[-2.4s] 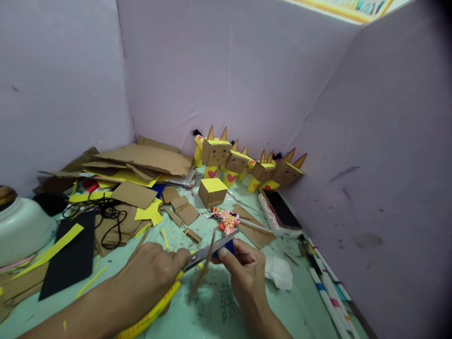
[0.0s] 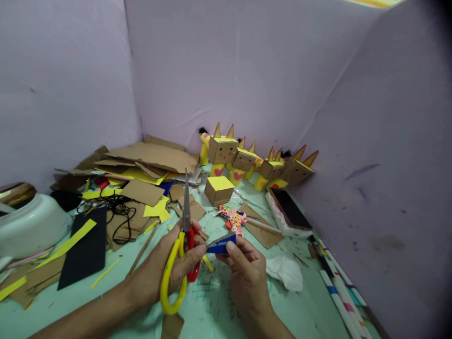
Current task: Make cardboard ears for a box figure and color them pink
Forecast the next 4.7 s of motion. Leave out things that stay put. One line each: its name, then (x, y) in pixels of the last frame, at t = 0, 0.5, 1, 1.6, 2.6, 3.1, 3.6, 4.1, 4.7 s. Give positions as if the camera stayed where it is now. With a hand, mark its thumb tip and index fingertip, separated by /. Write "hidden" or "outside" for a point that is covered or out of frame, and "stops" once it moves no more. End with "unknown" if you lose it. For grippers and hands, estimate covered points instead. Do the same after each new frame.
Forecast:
scissors with red and yellow handles: (185, 237) (185, 245) (192, 260) (191, 260) (178, 236) (190, 247) (189, 234) (169, 225) (153, 236)
small blue-faced cardboard ear cutout: (221, 246) (216, 252) (234, 242) (230, 247) (225, 243) (211, 256) (208, 254) (228, 237) (221, 238)
left hand: (205, 248)/(201, 236) (207, 255)/(201, 248) (183, 264)/(204, 239) (170, 266)/(198, 244) (180, 236)/(187, 233) (205, 261)/(202, 240) (199, 258)/(199, 235) (175, 232)/(170, 229) (213, 238)/(209, 233)
right hand: (229, 243)/(226, 241) (221, 251)/(217, 253) (235, 245)/(228, 242) (231, 249)/(224, 254) (232, 241)/(226, 238) (212, 253)/(208, 256) (226, 238)/(212, 250) (233, 234)/(234, 232) (228, 238)/(229, 237)

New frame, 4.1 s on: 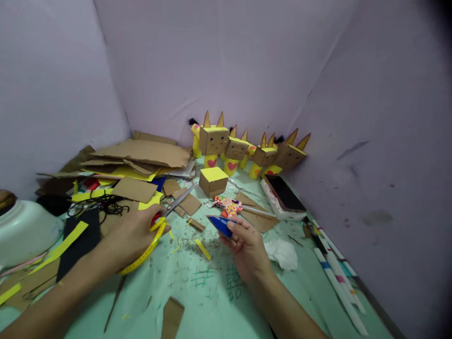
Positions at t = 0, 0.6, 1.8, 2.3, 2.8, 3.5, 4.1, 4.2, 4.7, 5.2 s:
scissors with red and yellow handles: (161, 219) (146, 232) stops
small blue-faced cardboard ear cutout: (222, 226) (214, 228) (213, 233) (212, 232) (212, 233) (212, 233) (213, 233) (214, 232) (215, 232) (211, 234)
left hand: (168, 226)/(164, 223) (206, 228)/(203, 224) (218, 237)/(203, 247) unknown
right hand: (226, 222)/(227, 221) (220, 227)/(223, 225) (211, 233)/(212, 240) (213, 232)/(211, 237) (212, 233)/(209, 236) (213, 233)/(210, 240) (211, 238)/(212, 243) (212, 236)/(213, 241) (212, 237)/(213, 242) (214, 233)/(212, 242)

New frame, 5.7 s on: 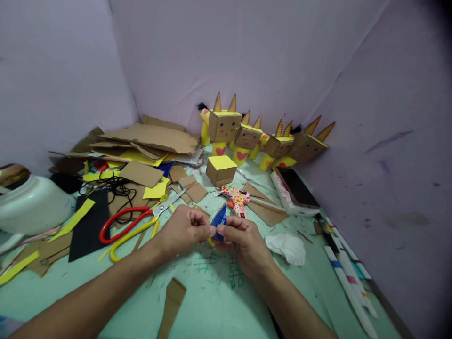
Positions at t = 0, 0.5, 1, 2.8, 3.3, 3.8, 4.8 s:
scissors with red and yellow handles: (150, 215) (150, 215) (150, 215) (150, 215) (152, 214) (134, 204) (201, 227)
small blue-faced cardboard ear cutout: (219, 224) (230, 217) (223, 220) (222, 222) (224, 220) (232, 215) (261, 205)
left hand: (219, 231)/(204, 240) (137, 248)/(146, 219) (186, 232)/(186, 232) (180, 198)/(179, 199) (129, 237)/(146, 223) (151, 204)/(152, 195) (205, 229)/(219, 212)
right hand: (215, 226)/(216, 227) (228, 218)/(227, 217) (220, 224)/(219, 223) (221, 222)/(224, 231) (222, 221)/(224, 225) (231, 215)/(230, 216) (259, 205)/(256, 203)

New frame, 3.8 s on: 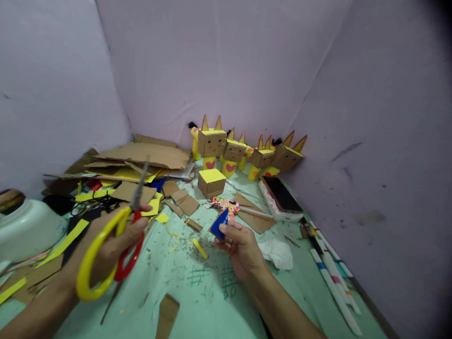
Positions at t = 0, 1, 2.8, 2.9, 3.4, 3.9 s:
scissors with red and yellow handles: (129, 221) (191, 238) hidden (197, 251) (175, 228) (176, 232)
small blue-faced cardboard ear cutout: (220, 225) (245, 214) (239, 224) (240, 225) (232, 219) (227, 223)
left hand: (145, 220)/(146, 212) (195, 240)/(209, 224) unknown
right hand: (219, 225)/(219, 227) (243, 214)/(241, 212) (234, 229)/(231, 222) (234, 228)/(231, 222) (230, 223)/(229, 221) (226, 224)/(224, 223)

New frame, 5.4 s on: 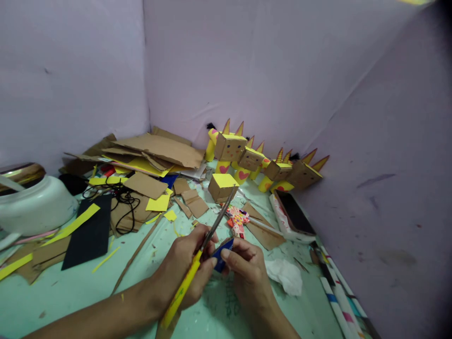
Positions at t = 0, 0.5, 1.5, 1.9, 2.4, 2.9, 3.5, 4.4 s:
scissors with red and yellow handles: (198, 257) (197, 239) (194, 236) (200, 245) (196, 238) (196, 236) (192, 235) (201, 239)
small blue-faced cardboard ear cutout: (222, 254) (213, 273) (227, 251) (227, 251) (229, 247) (228, 248) (224, 244) (257, 230)
left hand: (215, 260)/(215, 248) (216, 258)/(216, 234) (214, 248)/(211, 233) (221, 257)/(215, 241) (220, 251)/(207, 232) (221, 252)/(206, 233) (217, 249)/(205, 232) (211, 244)/(221, 220)
right hand: (222, 251)/(220, 257) (212, 268)/(217, 275) (218, 254)/(219, 253) (217, 259)/(217, 257) (224, 243)/(226, 247) (226, 243)/(228, 248) (220, 251)/(221, 244) (254, 230)/(256, 223)

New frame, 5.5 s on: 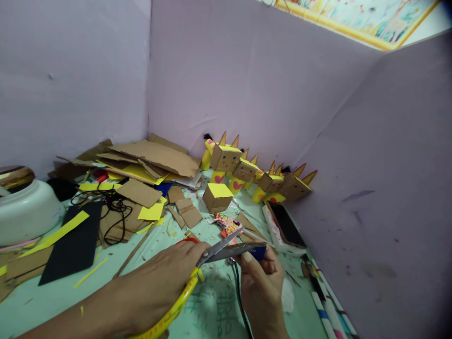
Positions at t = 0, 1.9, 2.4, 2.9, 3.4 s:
small blue-faced cardboard ear cutout: (253, 251) (246, 254) (240, 258) (240, 258) (229, 265)
left hand: (178, 286)/(213, 255) (176, 267)/(199, 263) (169, 268)/(198, 257) (169, 268)/(198, 262) unknown
right hand: (245, 252)/(244, 248) (237, 256)/(238, 249) (230, 259)/(232, 253) (231, 260)/(234, 259) (224, 267)/(227, 264)

